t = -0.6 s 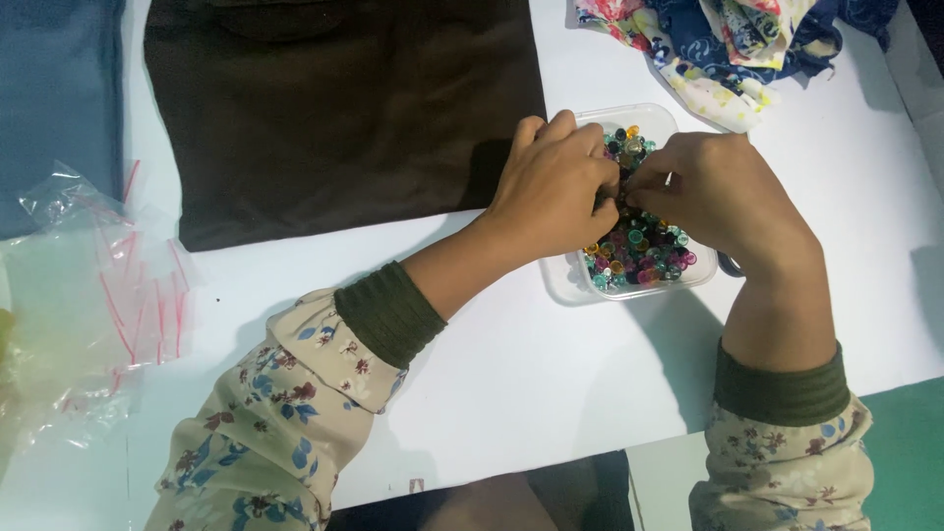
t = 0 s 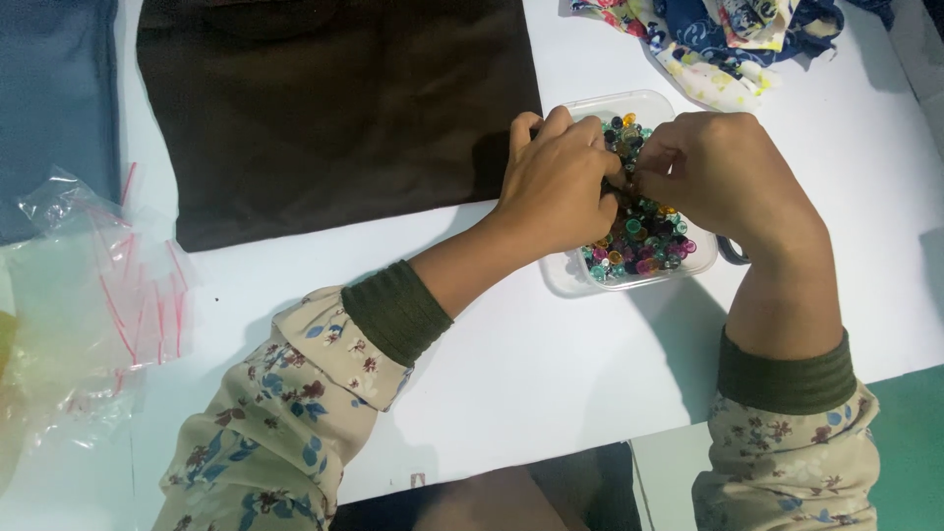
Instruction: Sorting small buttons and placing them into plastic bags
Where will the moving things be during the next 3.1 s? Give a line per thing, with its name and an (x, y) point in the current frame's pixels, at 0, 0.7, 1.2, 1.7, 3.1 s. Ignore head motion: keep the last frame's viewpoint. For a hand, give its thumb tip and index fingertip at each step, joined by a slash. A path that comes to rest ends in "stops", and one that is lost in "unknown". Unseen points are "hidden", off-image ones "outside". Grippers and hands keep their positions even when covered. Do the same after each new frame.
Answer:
small dark round button: hidden hidden (445, 219) (394, 241) (399, 241)
left hand: (608, 196)/(610, 184) (610, 189)/(614, 172) (437, 232)/(432, 212) (391, 252)/(387, 240) (584, 138)/(600, 131)
right hand: (658, 173)/(653, 183) (657, 169)/(645, 161) (486, 214)/(510, 217) (425, 248)/(424, 243) (634, 135)/(631, 121)

